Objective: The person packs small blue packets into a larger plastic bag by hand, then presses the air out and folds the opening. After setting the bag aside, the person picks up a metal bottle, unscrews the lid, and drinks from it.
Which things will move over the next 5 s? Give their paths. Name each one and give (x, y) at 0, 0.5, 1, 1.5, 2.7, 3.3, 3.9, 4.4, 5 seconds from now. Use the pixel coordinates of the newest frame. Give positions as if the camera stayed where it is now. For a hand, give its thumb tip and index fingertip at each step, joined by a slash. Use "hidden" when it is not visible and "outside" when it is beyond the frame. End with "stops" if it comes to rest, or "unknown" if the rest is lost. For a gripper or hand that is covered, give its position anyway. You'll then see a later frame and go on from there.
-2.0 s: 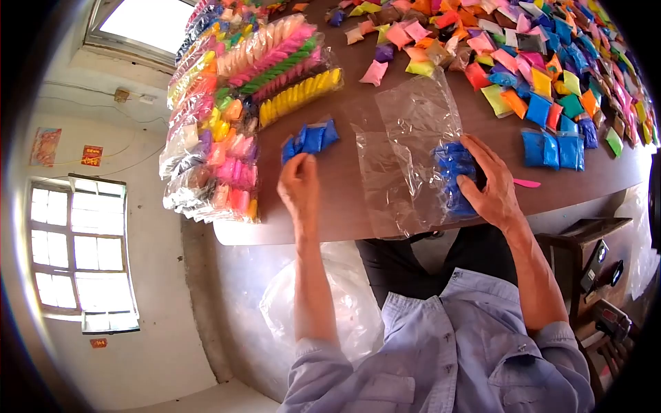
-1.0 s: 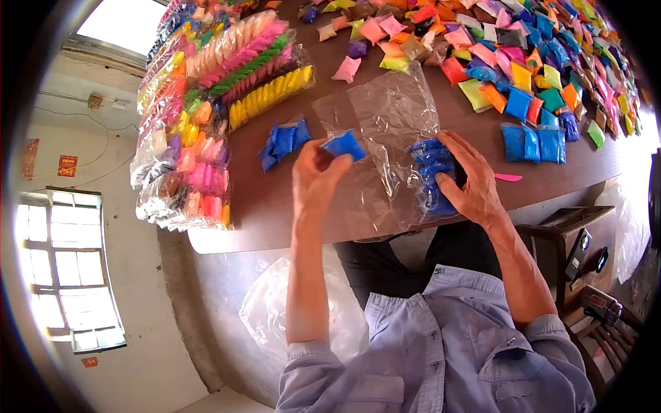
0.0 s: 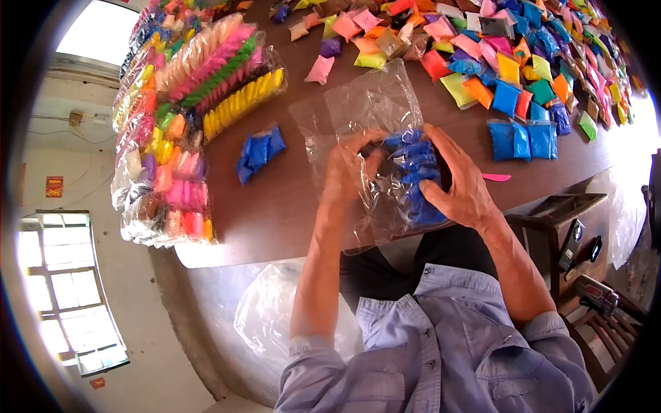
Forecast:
clear plastic bag of blue packets: (380, 161) (376, 169) (372, 170) (368, 171) (372, 169) (376, 167) (376, 171) (369, 172) (368, 172)
small blue packet: (245, 170) (245, 170) (245, 170) (244, 168) (349, 149) (392, 138) (398, 136) hidden hidden
small blue packet: hidden hidden hidden hidden (242, 171) (242, 171) (242, 171) (247, 167) (242, 186)
left hand: (379, 153)/(383, 140) (377, 164)/(384, 145) (364, 162)/(363, 145) (229, 150)/(230, 161) (348, 156)/(338, 144) (368, 152)/(373, 135) (377, 156)/(382, 134) (238, 161)/(236, 159) (249, 190)/(236, 180)
right hand: (428, 184)/(429, 129) (416, 187)/(421, 133) stops

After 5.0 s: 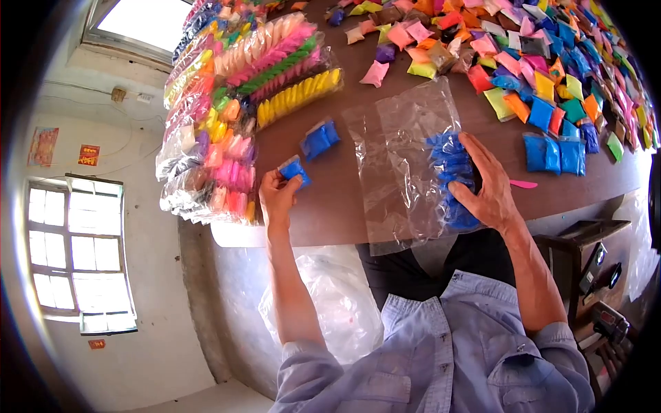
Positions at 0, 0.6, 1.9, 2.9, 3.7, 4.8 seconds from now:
small blue packet: (293, 171) (406, 135) (440, 126) hidden hidden hidden
small blue packet: (316, 142) (316, 142) (316, 142) (328, 145) (431, 120) (437, 118)
left hand: (299, 177)/(287, 166) (400, 140)/(396, 131) (410, 143)/(417, 124) (322, 149)/(316, 140) (411, 126)/(414, 116) (306, 145)/(296, 138)
right hand: (456, 187)/(464, 135) (456, 187)/(464, 135) (453, 150)/(459, 117) stops

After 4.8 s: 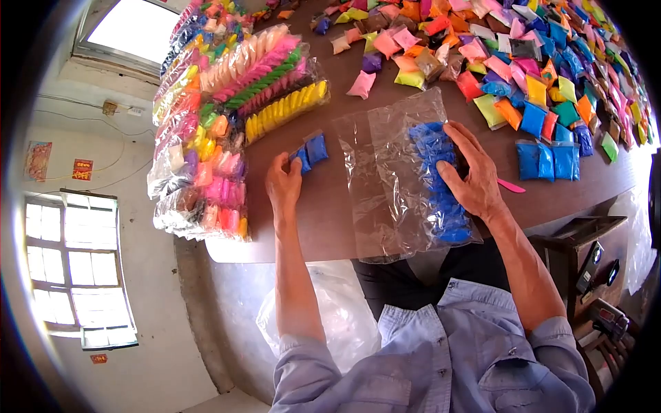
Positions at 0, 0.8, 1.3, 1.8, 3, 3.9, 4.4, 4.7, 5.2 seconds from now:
small blue packet: (301, 160) (375, 140) (404, 132) (422, 124) (425, 122) hidden hidden hidden hidden
left hand: (294, 160)/(284, 154) (372, 147)/(366, 139) (399, 144)/(396, 137) (398, 143)/(398, 129) (409, 139)/(415, 117) (407, 134)/(410, 115) (411, 130)/(415, 113) (407, 146)/(410, 130) (395, 152)/(393, 136)
right hand: (443, 165)/(449, 127) (442, 166)/(448, 127) (443, 166)/(448, 128) (443, 167)/(448, 128) (442, 166)/(450, 126) (445, 134)/(444, 108) (445, 138)/(445, 106) (441, 146)/(436, 113) (441, 146)/(436, 114)

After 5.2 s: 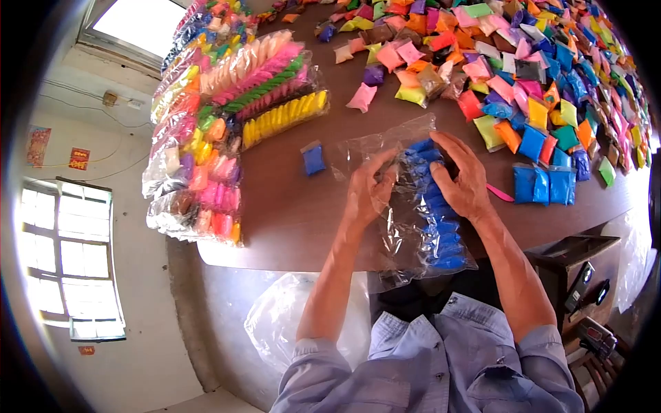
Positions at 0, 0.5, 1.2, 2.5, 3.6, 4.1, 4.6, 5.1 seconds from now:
clear plastic bag of blue packets: (411, 202) (409, 205) (410, 203) (411, 204) (379, 207) (378, 202) (367, 208) (364, 214)
small blue packet: (313, 159) (314, 160) (373, 160) (418, 143) hidden hidden hidden hidden
left hand: (391, 170)/(390, 153) (311, 162)/(294, 150) (371, 170)/(364, 164) (361, 231)/(351, 218) (411, 277)/(395, 258) (365, 267)/(356, 238) (370, 258)/(342, 227) (363, 253)/(337, 225)
right hand: (437, 167)/(435, 134) (438, 167)/(436, 135) (437, 166)/(437, 136) (439, 162)/(439, 135) (470, 138)/(463, 126) (470, 180)/(465, 163) (387, 243)/(367, 207) (384, 245)/(368, 203)

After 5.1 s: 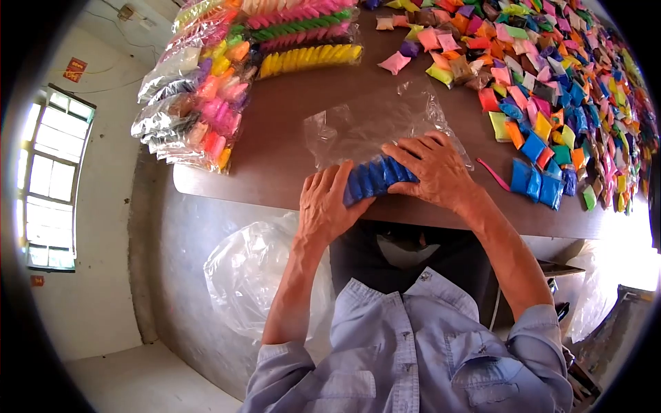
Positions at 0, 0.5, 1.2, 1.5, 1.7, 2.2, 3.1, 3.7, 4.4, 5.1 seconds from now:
clear plastic bag of blue packets: (380, 157) (386, 173) (383, 173) (384, 173) (386, 172) (389, 171) (385, 159) (376, 157) (376, 149) (375, 138)
left hand: (365, 198)/(349, 162) (363, 215)/(349, 178) (377, 212)/(362, 174) (378, 211)/(361, 175) (380, 212)/(362, 177) (379, 207)/(360, 174) (370, 165)/(349, 157) (366, 155)/(348, 153) (360, 144)/(348, 141) (350, 121)/(340, 117)
right hand: (393, 191)/(388, 147) (402, 214)/(398, 165) (402, 209)/(403, 164) (413, 209)/(421, 158) (418, 209)/(425, 164) (425, 202)/(433, 157) (413, 152)/(436, 150) (395, 150)/(408, 136) (386, 140)/(399, 126) (375, 119)/(386, 112)

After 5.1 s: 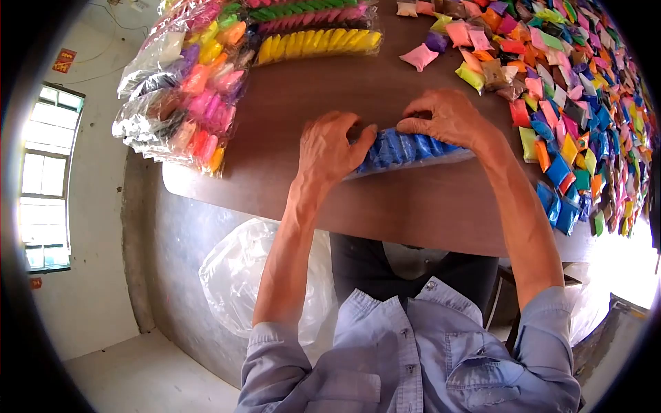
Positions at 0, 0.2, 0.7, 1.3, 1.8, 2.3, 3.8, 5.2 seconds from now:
clear plastic bag of blue packets: (397, 150) (394, 150) (390, 154) (377, 174) (369, 97) (300, 30) (291, 28) (330, 29)
left hand: (369, 128)/(356, 121) (371, 130)/(357, 135) (372, 172)/(358, 137) (348, 197)/(324, 153) (296, 170)/(282, 155) (292, 171)/(282, 157) (292, 168)/(283, 158) (299, 167)/(291, 156)
right hand: (399, 128)/(410, 117) (400, 132)/(411, 125) (406, 179)/(417, 128) (413, 206)/(423, 147) (398, 131)/(417, 87) (321, 42)/(332, 14) (326, 41)/(315, 29) (535, 246)/(539, 241)

